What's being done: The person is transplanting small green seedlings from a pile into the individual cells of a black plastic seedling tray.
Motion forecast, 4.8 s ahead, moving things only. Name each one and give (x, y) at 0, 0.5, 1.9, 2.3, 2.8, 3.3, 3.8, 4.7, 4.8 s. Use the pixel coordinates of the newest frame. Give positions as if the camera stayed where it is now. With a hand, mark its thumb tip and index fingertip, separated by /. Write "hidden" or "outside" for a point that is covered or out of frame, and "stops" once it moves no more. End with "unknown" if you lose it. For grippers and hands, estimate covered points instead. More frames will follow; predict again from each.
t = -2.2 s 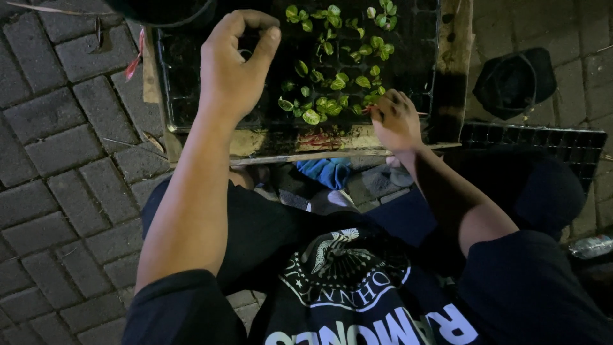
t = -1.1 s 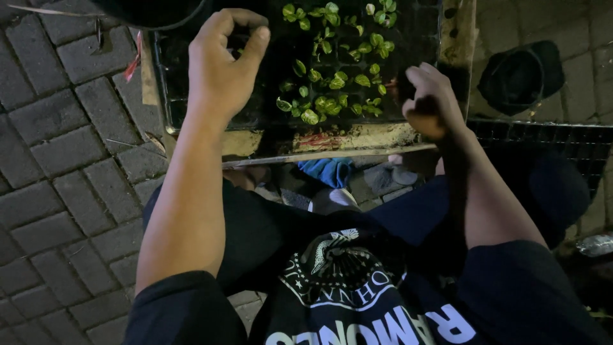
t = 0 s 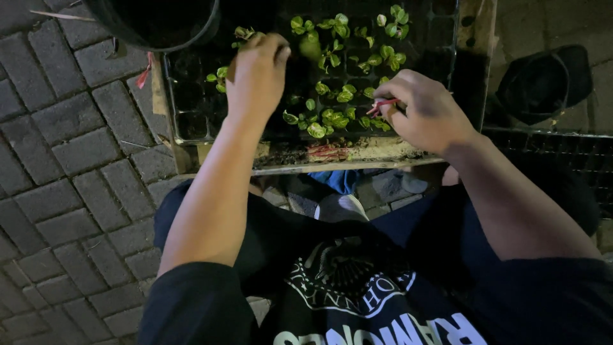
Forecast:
thin pink stick: (383, 103) (382, 108) (386, 104) (385, 102) (391, 100) (384, 103) (345, 80) (291, 44) (280, 51)
small green seedling: (308, 44) (279, 22) (272, 55) (328, 103) hidden hidden hidden hidden hidden
left hand: (281, 51)/(281, 47) (258, 41)/(255, 35) (268, 72)/(264, 67) (320, 115)/(322, 111) (247, 77)/(243, 68) (268, 78)/(270, 74) (248, 45)/(244, 36) (231, 75)/(235, 54) (235, 74)/(233, 57)
right hand: (384, 109)/(378, 94) (387, 111)/(379, 100) (375, 107)/(370, 90) (358, 113)/(354, 73) (371, 104)/(370, 89) (366, 108)/(363, 93) (325, 92)/(327, 86) (289, 58)/(285, 40) (278, 61)/(272, 45)

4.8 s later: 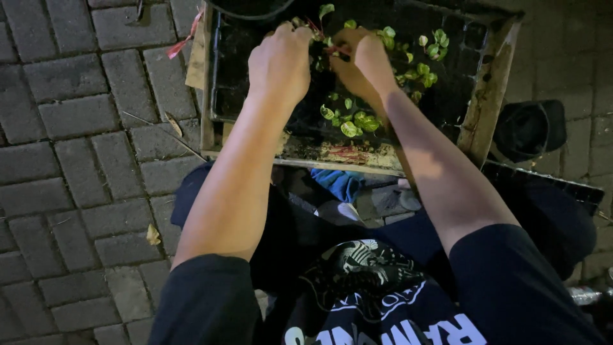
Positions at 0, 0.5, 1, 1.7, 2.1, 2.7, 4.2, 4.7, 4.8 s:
thin pink stick: (339, 50) (387, 39) (375, 56) (404, 37) (422, 25) (398, 15) (379, 48) (373, 51) (385, 45)
small green seedling: hidden (361, 11) (359, 7) (349, 6) (368, 10) (364, 17) (350, 56) (348, 58) (355, 52)
left hand: (296, 60)/(300, 44) (359, 33)/(348, 38) (349, 34)/(344, 20) (335, 13)/(324, 2) (347, 25)/(340, 7) (341, 33)/(339, 6) (299, 77)/(289, 60) stops
right hand: (335, 59)/(333, 43) (366, 28)/(366, 16) (364, 63)/(355, 22) (325, 73)/(329, 69) (382, 32)/outside (374, 26)/(374, 21) (351, 72)/(352, 41) (353, 64)/(353, 48) (357, 61)/(358, 39)

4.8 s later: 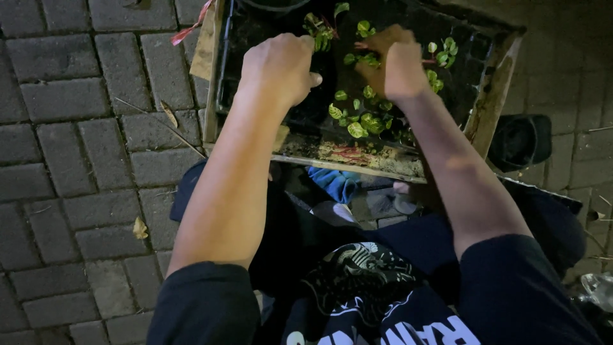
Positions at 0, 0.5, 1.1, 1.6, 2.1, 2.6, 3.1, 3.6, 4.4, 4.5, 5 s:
thin pink stick: (393, 54) (376, 88) (376, 91) (482, 77) (532, 70) (500, 86) (498, 108) (457, 119) (441, 109) (438, 110) hidden
small green seedling: hidden hidden hidden (293, 56) (305, 55) (364, 76) (404, 132) (439, 126) (426, 117) (427, 117) (421, 112)
left hand: (309, 79)/(297, 60) (309, 77)/(295, 62) (300, 72)/(289, 56) (287, 67)/(263, 59) (308, 76)/(291, 69) (355, 92)/(354, 79) (399, 148)/(389, 137) (416, 142)/(417, 129) (411, 124)/(411, 117) (409, 124)/(410, 118) (404, 120)/(403, 119)
right hand: (363, 67)/(366, 45) (359, 93)/(350, 75) (360, 98)/(350, 75) (484, 91)/(481, 76) (523, 82)/(525, 66) (493, 97)/(493, 77) (478, 129)/(483, 98) (456, 145)/(450, 121) (439, 126)/(427, 113) (439, 126)/(425, 112) (429, 124)/(422, 108)

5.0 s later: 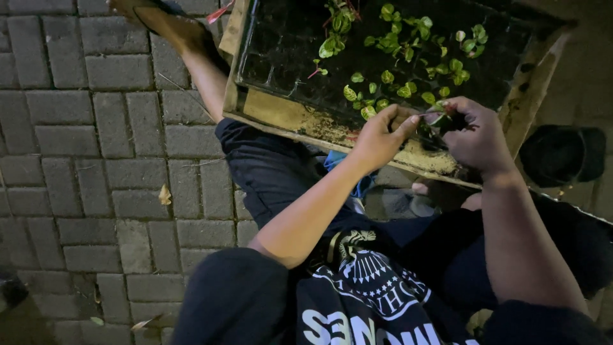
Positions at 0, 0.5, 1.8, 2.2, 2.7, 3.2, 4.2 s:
thin pink stick: hidden hidden (523, 102) (483, 104) (488, 108) (470, 110) (455, 118)
small green seedling: (436, 116) (435, 108) (508, 105) (478, 113) (486, 116) (467, 119) (454, 126)
left hand: (415, 122)/(416, 121) (398, 124)/(397, 118) (376, 110)/(376, 88) (401, 125)/(409, 106) (436, 137)/(438, 111) (433, 140)/(437, 117) (422, 133)/(428, 127)
right hand: (444, 130)/(438, 111) (433, 115)/(436, 104) (504, 102)/(517, 93) (486, 115)/(492, 109) (493, 123)/(495, 107) (480, 126)/(477, 117) (463, 128)/(461, 116)

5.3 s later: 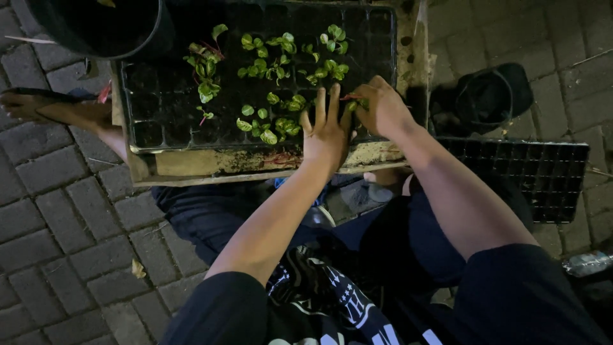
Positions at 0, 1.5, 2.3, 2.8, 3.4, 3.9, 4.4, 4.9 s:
thin pink stick: (352, 97) (360, 95) (345, 89) (355, 97) (364, 87) (314, 107) (221, 95) (209, 105)
small green seedling: (353, 103) (348, 97) (340, 100) (345, 101) (352, 100) stops
left hand: (354, 132)/(350, 105) (349, 146)/(357, 116) (361, 151)/(353, 115) (360, 145)/(348, 112) (360, 154)/(352, 120) (332, 153)/(328, 139) (203, 101)/(201, 105) (203, 112)/(196, 105)
right hand: (361, 106)/(355, 93) (360, 102)/(359, 96) (347, 108)/(342, 87) (361, 103)/(356, 98) (369, 111)/(367, 88) (343, 111)/(322, 103) (336, 123)/(326, 87) (339, 141)/(332, 121)

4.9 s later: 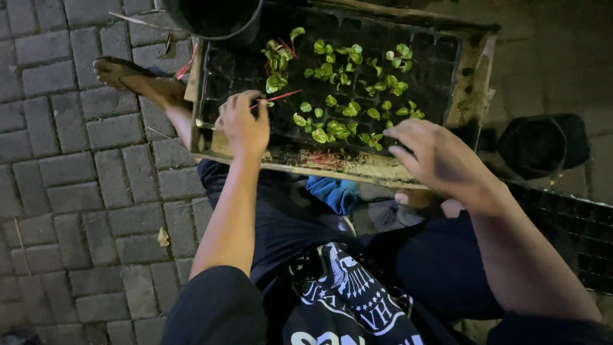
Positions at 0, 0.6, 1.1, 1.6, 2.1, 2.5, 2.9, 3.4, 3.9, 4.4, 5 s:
thin pink stick: (273, 99) hidden hidden (257, 89) stops
small green seedling: (275, 82) (275, 82) (275, 72) (375, 102) (417, 73) (390, 85) (382, 90) (372, 95) (385, 108) (384, 124) (385, 118)
left hand: (265, 104)/(261, 97) (278, 89)/(271, 78) (281, 84)/(275, 79) (372, 123)/(373, 115) (374, 125)/(376, 121) (391, 112)/(392, 109) (381, 108)/(380, 102) (372, 110)/(369, 106) (380, 126)/(378, 113) (375, 128)/(374, 120) (366, 161)/(370, 151)
right hand: (390, 149)/(387, 131) (398, 154)/(393, 136) (389, 162)/(390, 142) (387, 113)/(388, 97) (421, 93)/(428, 82) (403, 94)/(406, 91) (394, 107)/(390, 94) (392, 109)/(382, 102) (384, 129)/(392, 80) (388, 125)/(386, 116) (392, 117)/(390, 106)

